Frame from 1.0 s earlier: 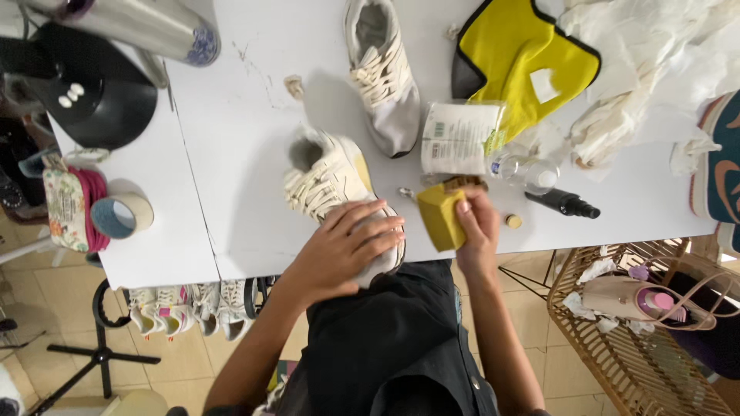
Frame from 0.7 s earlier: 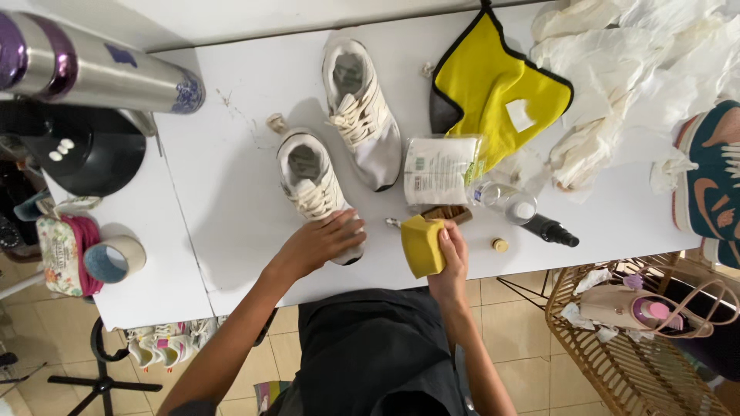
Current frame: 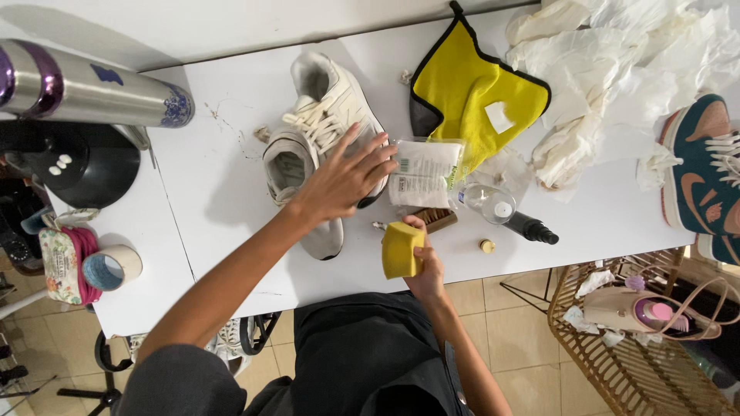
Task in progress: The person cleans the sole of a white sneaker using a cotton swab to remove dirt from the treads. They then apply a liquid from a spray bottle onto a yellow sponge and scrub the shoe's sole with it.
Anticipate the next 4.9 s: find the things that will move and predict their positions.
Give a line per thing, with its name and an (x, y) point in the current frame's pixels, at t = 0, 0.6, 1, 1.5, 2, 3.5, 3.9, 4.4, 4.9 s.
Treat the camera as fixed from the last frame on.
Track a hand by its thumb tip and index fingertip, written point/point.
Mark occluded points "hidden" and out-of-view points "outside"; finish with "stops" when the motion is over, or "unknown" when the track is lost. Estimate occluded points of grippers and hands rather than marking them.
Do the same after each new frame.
white sneaker with black sole: (338, 121) (389, 356) (346, 327) (337, 347) (331, 355) (318, 319) (322, 323) (327, 334) (333, 348)
yellow sponge: (401, 250) (376, 343) (329, 317) (285, 306) (292, 300) (326, 347) (340, 372) (393, 372) (378, 325)
left hand: (353, 203)/(399, 163) (414, 346)/(416, 307) (271, 272)/(336, 265) (268, 279)/(317, 281) (269, 290)/(317, 279) (276, 289)/(299, 276) (278, 294)/(299, 283) (264, 312)/(295, 294) (268, 334)/(316, 305)
right hand: (415, 250)/(406, 217) (378, 349)/(370, 346) (340, 320)/(331, 319) (285, 306)/(271, 306) (290, 301)/(280, 301) (329, 355)/(319, 348) (342, 378)/(335, 376) (398, 384)/(390, 381) (384, 327)/(381, 323)

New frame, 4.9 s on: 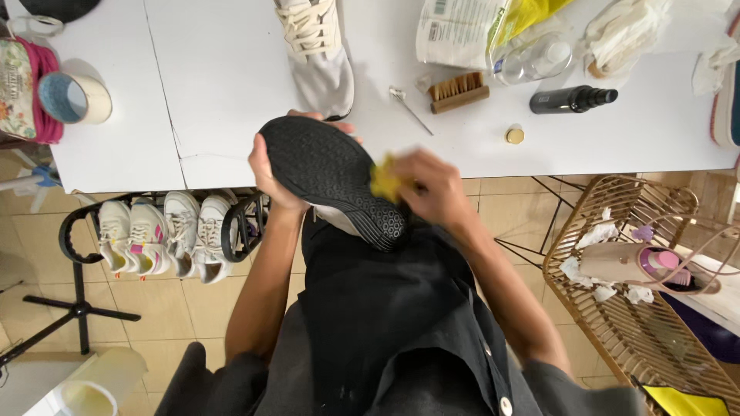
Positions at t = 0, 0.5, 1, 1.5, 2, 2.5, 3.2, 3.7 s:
white sneaker with black sole: (333, 181) (337, 166) (338, 165) (345, 148) (354, 144) (369, 142) (395, 159) (385, 134)
yellow sponge: (385, 179) (365, 207) (377, 150) (366, 114) (356, 157) (359, 165) (351, 219) (356, 162)
left hand: (256, 135)/(319, 118) (265, 152)/(331, 121) (319, 195)/(332, 133) (361, 209)/(340, 115) (376, 201)/(352, 121) (381, 185)/(364, 114) (415, 187)/(404, 122) (406, 200)/(375, 134)
right hand: (391, 184)/(390, 176) (371, 215)/(367, 212) (375, 157)/(379, 153) (362, 114)/(367, 104) (364, 161)/(359, 155) (360, 175)/(356, 171) (346, 209)/(362, 216) (358, 188)/(347, 171)

